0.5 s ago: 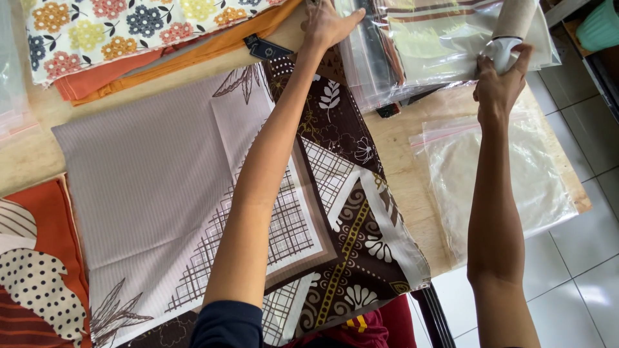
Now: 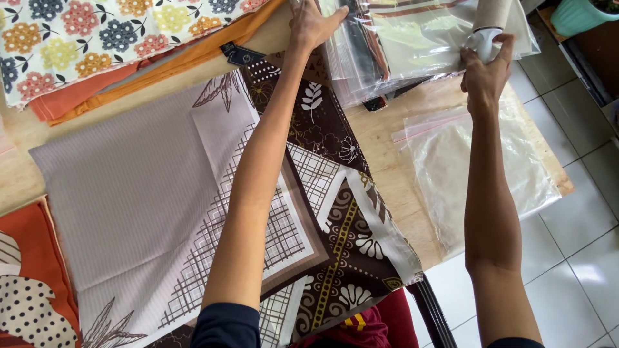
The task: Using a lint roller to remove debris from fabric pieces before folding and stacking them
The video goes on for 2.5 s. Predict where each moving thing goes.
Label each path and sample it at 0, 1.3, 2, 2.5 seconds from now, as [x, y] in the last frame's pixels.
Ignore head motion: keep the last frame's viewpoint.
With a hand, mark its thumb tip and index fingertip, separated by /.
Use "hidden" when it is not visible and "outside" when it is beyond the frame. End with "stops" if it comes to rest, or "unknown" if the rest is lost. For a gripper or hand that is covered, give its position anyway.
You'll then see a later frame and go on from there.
lint roller with white handle: [488, 23] [363, 99] [345, 106] [389, 167]
left hand: [348, 9]/outside [292, 54]/[299, 44] [299, 40]/[302, 21] [300, 213]/[288, 175]
right hand: [467, 49]/[490, 43] [365, 136]/[378, 140] [358, 140]/[365, 144] [397, 216]/[399, 209]

